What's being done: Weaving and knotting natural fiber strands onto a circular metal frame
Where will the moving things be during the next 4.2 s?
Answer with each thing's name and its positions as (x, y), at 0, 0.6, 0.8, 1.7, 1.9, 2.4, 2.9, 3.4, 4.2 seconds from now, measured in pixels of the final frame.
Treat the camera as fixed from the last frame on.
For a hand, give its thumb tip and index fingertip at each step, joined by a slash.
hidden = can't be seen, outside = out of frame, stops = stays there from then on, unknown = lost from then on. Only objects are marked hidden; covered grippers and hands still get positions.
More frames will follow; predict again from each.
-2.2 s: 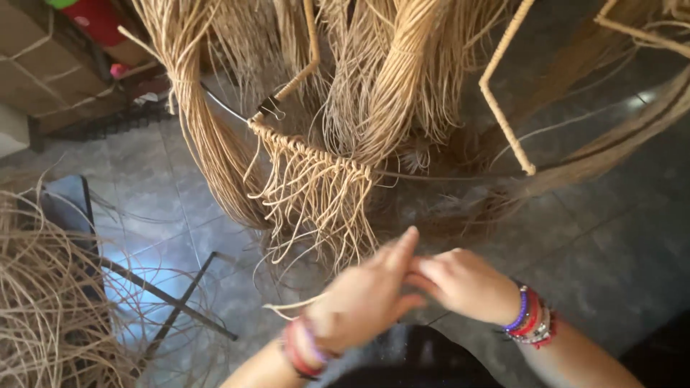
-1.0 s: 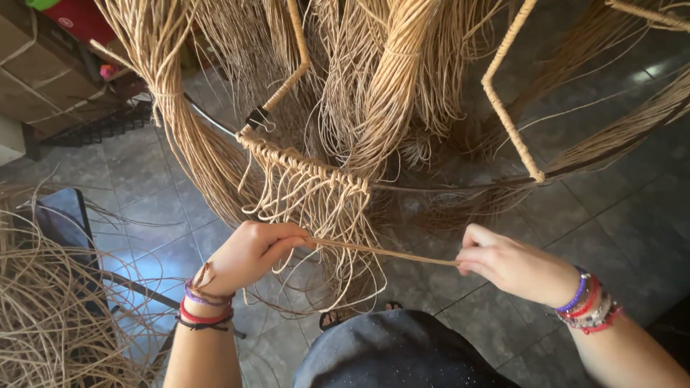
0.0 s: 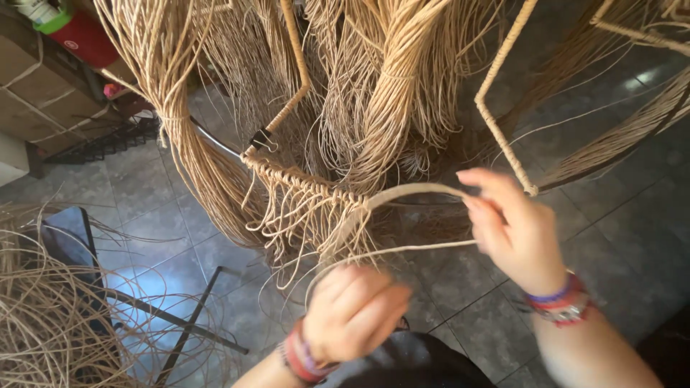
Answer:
tan fiber strand: (415, 191) (443, 220) (441, 226) (435, 229) (433, 235) (436, 233) (437, 239) (430, 231) (418, 227)
left hand: (397, 299)/(403, 283) (434, 256)/(431, 267) (455, 282)/(448, 278) (441, 289)/(435, 282) (408, 269)/(402, 296) (436, 256)/(439, 272) (436, 293)/(428, 307) (436, 273)/(432, 285) (429, 277)/(425, 272)
right hand: (472, 200)/(464, 185) (455, 256)/(450, 234) (457, 265)/(439, 247) (457, 251)/(449, 250) (452, 251)/(448, 239) (454, 243)/(447, 235) (452, 242)/(442, 234) (450, 247)/(440, 233) (437, 249)/(425, 236)

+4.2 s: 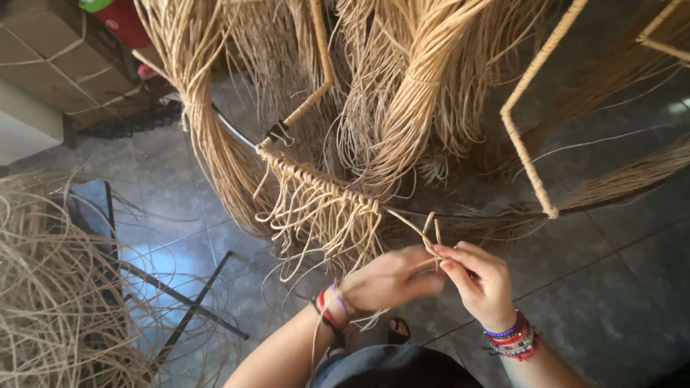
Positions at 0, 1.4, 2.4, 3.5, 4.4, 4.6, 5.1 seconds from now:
tan fiber strand: (428, 237) (395, 229) (388, 225) (367, 229) hidden hidden hidden
left hand: (434, 290)/(431, 284) (326, 136)/(345, 188) (340, 237)/(350, 281) (358, 252)/(353, 253) outside outside outside
right hand: (446, 262)/(434, 247) (409, 260)/(397, 260) (407, 256)/(410, 237) (410, 214)/(448, 238) outside outside (0, 369)/outside

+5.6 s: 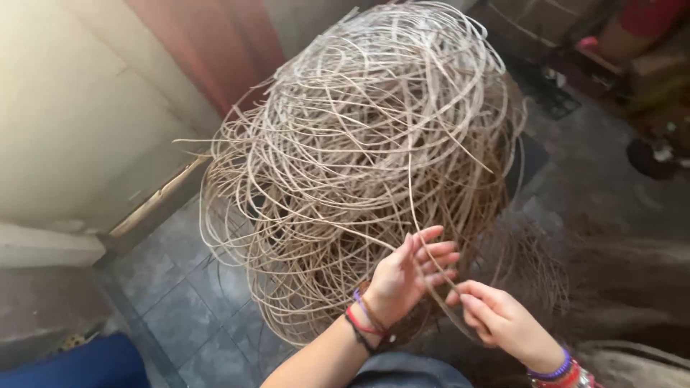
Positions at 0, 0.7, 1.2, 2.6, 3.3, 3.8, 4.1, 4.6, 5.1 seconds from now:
tan fiber strand: (429, 257) (483, 296) (466, 249) (456, 245) (447, 305) (454, 281) (470, 293) (467, 281) (517, 305)
left hand: (413, 240)/(435, 242) (445, 260)/(457, 263) (487, 315)/(489, 331) (440, 281)/(457, 280) (436, 256)/(458, 254) (489, 343)/(494, 361) (461, 270)/(478, 272) (461, 258)/(473, 270) (538, 345)/(553, 337)
right hand: (463, 296)/(449, 305) (518, 355)/(517, 375) (484, 286)/(475, 260) (461, 277)/(455, 284) (464, 341)/(473, 354) (466, 290)/(454, 280) (474, 314)/(474, 320) (472, 304)/(465, 308) (522, 356)/(506, 347)

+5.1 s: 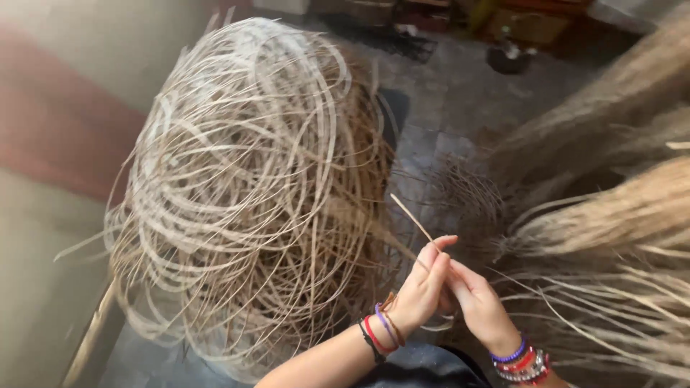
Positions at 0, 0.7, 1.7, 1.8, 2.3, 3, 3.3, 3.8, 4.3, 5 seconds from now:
tan fiber strand: (423, 232) (542, 328) outside outside outside outside outside outside outside outside
left hand: (444, 255)/(457, 241) (617, 380)/outside outside outside outside outside outside outside outside outside
right hand: (447, 271)/(436, 271) outside outside outside outside outside outside outside outside outside

